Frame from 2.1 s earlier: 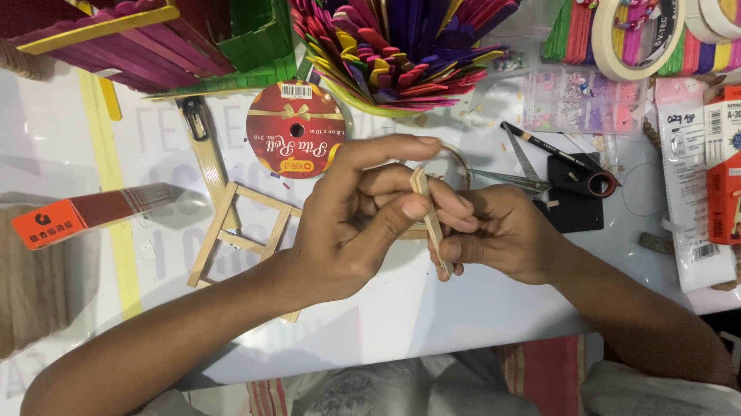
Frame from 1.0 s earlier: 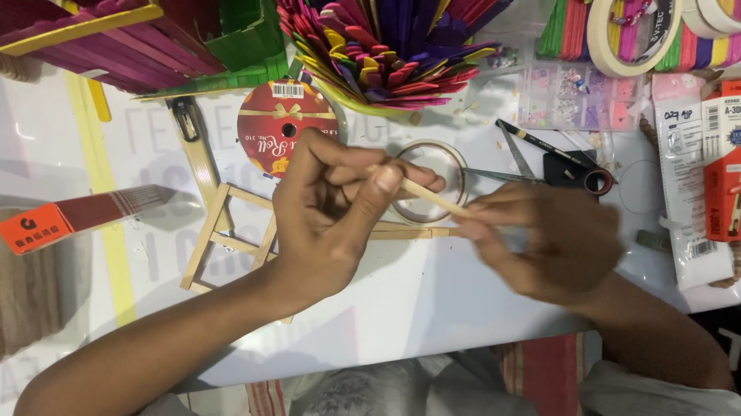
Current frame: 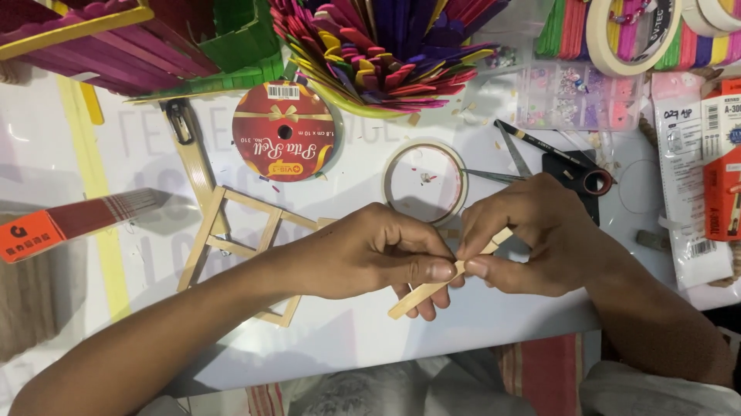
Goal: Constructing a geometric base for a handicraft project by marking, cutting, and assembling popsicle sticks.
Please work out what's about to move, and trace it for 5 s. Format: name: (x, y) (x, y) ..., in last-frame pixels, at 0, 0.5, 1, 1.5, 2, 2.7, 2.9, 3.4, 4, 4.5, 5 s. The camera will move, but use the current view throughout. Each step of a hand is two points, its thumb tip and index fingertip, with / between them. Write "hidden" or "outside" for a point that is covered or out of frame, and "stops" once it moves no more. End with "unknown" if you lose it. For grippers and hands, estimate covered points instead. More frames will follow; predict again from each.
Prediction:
bunch of plain wooden popsicle sticks: (452, 274) (456, 251) (485, 244) (469, 251) (446, 238) (410, 197) (414, 204) (416, 210) (450, 229) (451, 254) (452, 248)
scissors with black and red handles: (527, 178) (527, 178) (527, 178) (527, 178) (527, 178) (527, 178) (527, 178) (527, 178) (527, 178) (527, 178) (553, 190)
left hand: (446, 273)/(452, 292) (448, 252)/(456, 260) (449, 305)/(469, 263) (429, 310)/(453, 259) (427, 251)/(422, 276) (410, 186)/(438, 204) (412, 200)/(443, 212) (416, 212)/(442, 225) (442, 236)/(453, 260) (435, 258)/(439, 268) (438, 254)/(435, 261)
right hand: (465, 262)/(467, 255) (485, 230)/(476, 222) (524, 207)/(519, 198) (516, 226)/(505, 207) (444, 246)/(439, 237) (407, 275)/(425, 217) (406, 284)/(428, 230) (402, 286)/(420, 235) (461, 211)/(464, 218) (566, 211)/(565, 161) (552, 251)/(557, 184)

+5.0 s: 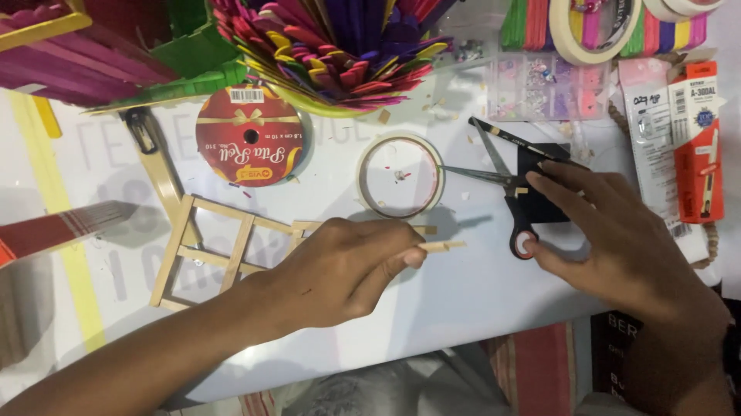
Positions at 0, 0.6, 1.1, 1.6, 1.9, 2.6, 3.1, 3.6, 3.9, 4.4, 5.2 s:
bunch of plain wooden popsicle sticks: (424, 247) (410, 242) (413, 248) (410, 250) (409, 249) (410, 250) (407, 250) (406, 247) (403, 246) (401, 248) (395, 254)
scissors with black and red handles: (518, 185) (562, 264) (468, 272) (459, 267) (459, 266) (455, 264) (452, 262) (449, 256) stops
left hand: (410, 254)/(409, 262) (407, 245)/(432, 249) (421, 253)/(442, 253) (424, 251)/(435, 269) (423, 252)/(436, 269) (422, 251)/(437, 261) (420, 251)/(436, 268) (416, 249)/(432, 255) (416, 246)/(422, 263) (416, 248)/(427, 270) (421, 252)/(444, 275)
right hand: (531, 244)/(531, 177) (570, 296)/(546, 241) (475, 355)/(458, 262) (483, 352)/(450, 266) (483, 352)/(451, 270) (479, 349)/(449, 268) (479, 349)/(450, 266) (467, 342)/(446, 262) (462, 339)/(445, 256) (456, 341)/(449, 273) (461, 346)/(448, 259)

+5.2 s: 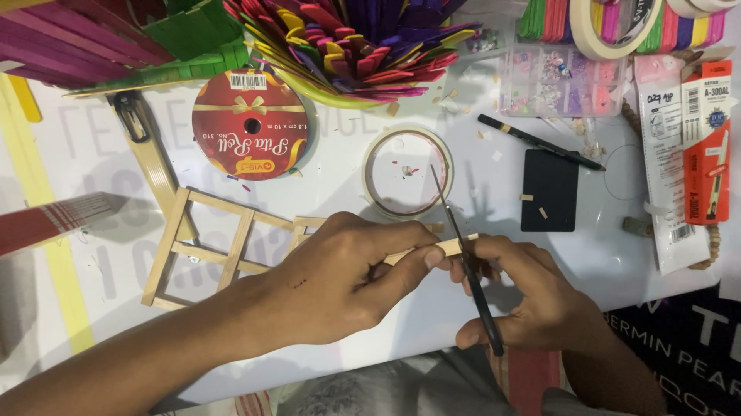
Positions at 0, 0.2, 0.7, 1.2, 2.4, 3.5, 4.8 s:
bunch of plain wooden popsicle sticks: (405, 254) (405, 256) (402, 252) (397, 250) (397, 199) (408, 216) (386, 208)
scissors with black and red handles: (467, 258) (480, 261) (575, 188) (552, 180) stops
left hand: (434, 253)/(456, 277) (433, 258)/(441, 271) (427, 255)/(436, 271) (425, 249)/(430, 272) (396, 205)/(416, 189) (409, 229)/(419, 197) (392, 195)/(384, 138)
right hand: (468, 348)/(453, 258) (459, 333)/(468, 261) (553, 237)/(580, 145) (554, 233)/(578, 204) (403, 235)/(406, 228) (433, 234)/(422, 215) (387, 288)/(408, 215)

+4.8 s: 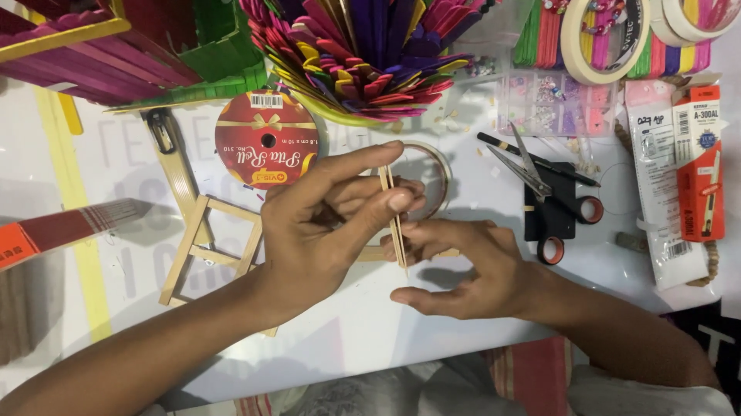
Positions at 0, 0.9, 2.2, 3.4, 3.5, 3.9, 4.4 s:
bunch of plain wooden popsicle sticks: (394, 217) (391, 213) (395, 216) (388, 202) (390, 205) (396, 214) (434, 226)
left hand: (400, 204)/(393, 153) (396, 198)/(388, 151) (402, 205)/(392, 167) (386, 198)/(358, 157) (388, 199)/(355, 172) (397, 214)/(377, 188) (420, 215)/(387, 221)
right hand: (393, 294)/(414, 225) (392, 259)/(412, 247) (401, 257)/(413, 244) (419, 234)/(431, 234) (412, 239)/(427, 236) (403, 246)/(424, 239) (450, 225)/(448, 215)

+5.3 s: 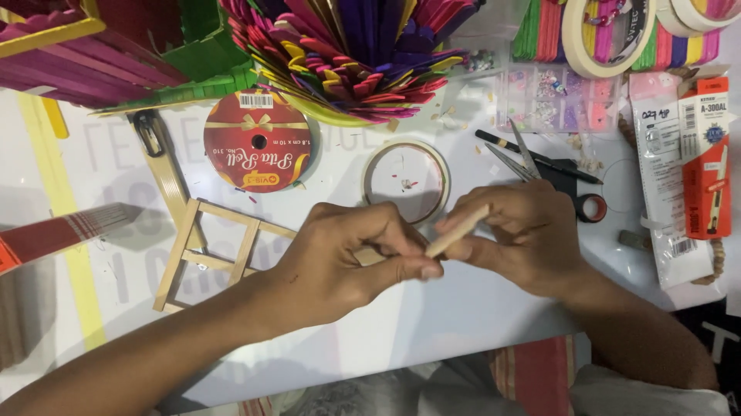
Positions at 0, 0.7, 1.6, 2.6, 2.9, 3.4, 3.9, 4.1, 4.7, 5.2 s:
bunch of plain wooden popsicle sticks: (456, 231) (452, 225) (417, 225) (425, 240) (422, 269) (429, 249) (431, 247) (427, 248) (425, 254) (420, 240)
scissors with black and red handles: (542, 183) (542, 183) (542, 183) (542, 183) (542, 183) (542, 183) (546, 195) (544, 196) (541, 211) (595, 230)
left hand: (433, 270)/(414, 265) (433, 260)/(417, 257) (429, 234)/(425, 234) (435, 262)/(426, 257) (425, 287)/(422, 288) (416, 259)/(428, 264) (421, 249)/(419, 279) (416, 251)/(401, 284) (414, 255)/(394, 285) (410, 239)/(393, 275)
right hand: (442, 248)/(441, 226) (446, 224)/(444, 222) (431, 247)/(460, 177) (443, 256)/(458, 163) (448, 252)/(457, 233) (445, 250)/(449, 240) (546, 236)/(546, 181) (544, 242)/(545, 186) (564, 255)/(552, 199) (609, 290)/(619, 209)

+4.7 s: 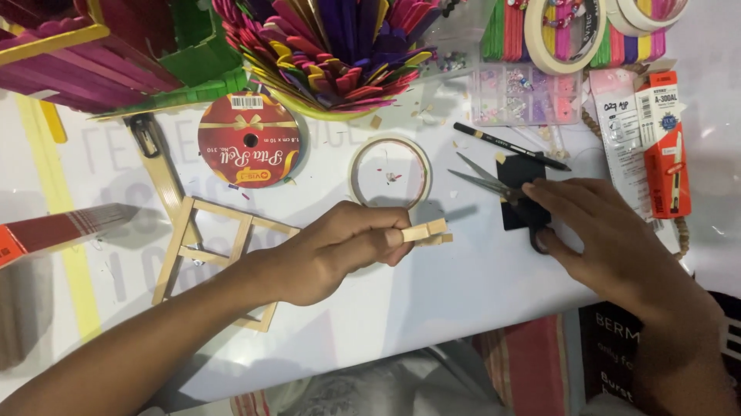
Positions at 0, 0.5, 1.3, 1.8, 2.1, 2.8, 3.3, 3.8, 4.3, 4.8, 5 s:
bunch of plain wooden popsicle sticks: (408, 235) (402, 223) (421, 238) (426, 238) (436, 258) (434, 263) (429, 274) (412, 237) (375, 174) (394, 183) (396, 177)
scissors with black and red handles: (516, 198) (566, 213) (461, 264) (458, 262) (465, 275) (460, 273) (516, 206) (486, 191) (473, 181) stops
single marked wooden popsicle stick: (428, 240) (428, 240) (428, 240) (428, 240) (428, 240) (428, 240) (428, 240) (399, 241) (371, 241) (382, 236) (386, 230)
left hand: (397, 235)/(381, 266) (393, 221)/(379, 257) (408, 243)/(419, 254) (399, 253)/(425, 238) (404, 271)/(441, 239) (403, 276)/(430, 262) (409, 275)/(419, 277) (389, 243)/(404, 245) (364, 185)/(370, 204) (377, 192)/(411, 171) (385, 193)/(413, 158)
right hand: (541, 240)/(527, 188) (584, 269)/(587, 193) (474, 341)/(454, 275) (456, 339)/(455, 259) (457, 346)/(473, 265) (448, 323)/(453, 278) (525, 257)/(536, 223) (507, 205)/(502, 184) (387, 235)/(405, 239) (411, 231)/(418, 230) (421, 232)/(426, 225)

